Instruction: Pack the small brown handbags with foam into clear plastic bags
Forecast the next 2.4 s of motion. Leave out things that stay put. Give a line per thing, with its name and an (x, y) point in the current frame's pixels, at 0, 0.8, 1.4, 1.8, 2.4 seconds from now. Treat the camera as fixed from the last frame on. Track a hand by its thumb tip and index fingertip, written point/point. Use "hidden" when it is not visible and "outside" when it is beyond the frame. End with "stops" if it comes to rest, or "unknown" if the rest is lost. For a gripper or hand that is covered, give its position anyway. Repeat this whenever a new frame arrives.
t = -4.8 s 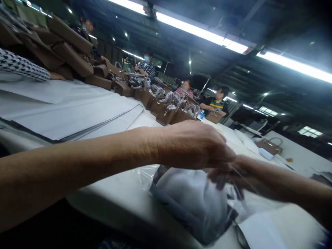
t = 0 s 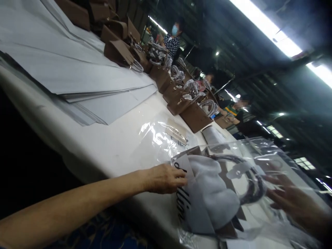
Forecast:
brown handbag with white foam wrap: (218, 194) (206, 194) (200, 191) (200, 190) (220, 183)
clear plastic bag with dudlin logo: (228, 194) (217, 191) (211, 188) (213, 187) (226, 191)
left hand: (179, 187)/(187, 184) (183, 159)/(186, 151) (174, 154)/(180, 149) (175, 154)/(179, 150) (223, 181)/(228, 136)

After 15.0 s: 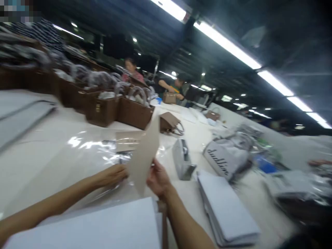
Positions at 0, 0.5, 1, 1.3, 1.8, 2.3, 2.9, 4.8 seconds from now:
brown cardboard sheet: (145, 156) (132, 154) (151, 160) (194, 154) (169, 174) (159, 175) (135, 151) (127, 141)
clear plastic bag with dudlin logo: hidden hidden (106, 162) (119, 166) (119, 167) (116, 168) (127, 164) (127, 166)
right hand: (153, 157)/(147, 159) (161, 159)/(150, 155) (171, 164)/(167, 162) (200, 172)/(204, 168) (179, 186)/(182, 182) (168, 170)/(169, 170) (139, 154)/(141, 153) (194, 211)/(194, 189)

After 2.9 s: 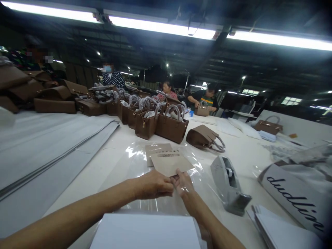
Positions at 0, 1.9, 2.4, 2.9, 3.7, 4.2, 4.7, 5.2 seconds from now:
brown cardboard sheet: (171, 163) (164, 153) (164, 153) (164, 153) (164, 153) (164, 153) (163, 154) (162, 157)
left hand: (172, 192)/(167, 193) (96, 204)/(113, 190) (137, 182)/(145, 180) (151, 190)/(153, 172) (119, 167)/(124, 166) (131, 180)/(125, 165) (132, 171)/(139, 168) (112, 176)/(127, 168)
right hand: (177, 168)/(179, 167) outside/(253, 229) (183, 204)/(180, 205) (169, 181)/(177, 186) (200, 201)/(202, 207) (205, 195)/(211, 197) (200, 190)/(197, 205) (197, 202)/(202, 201)

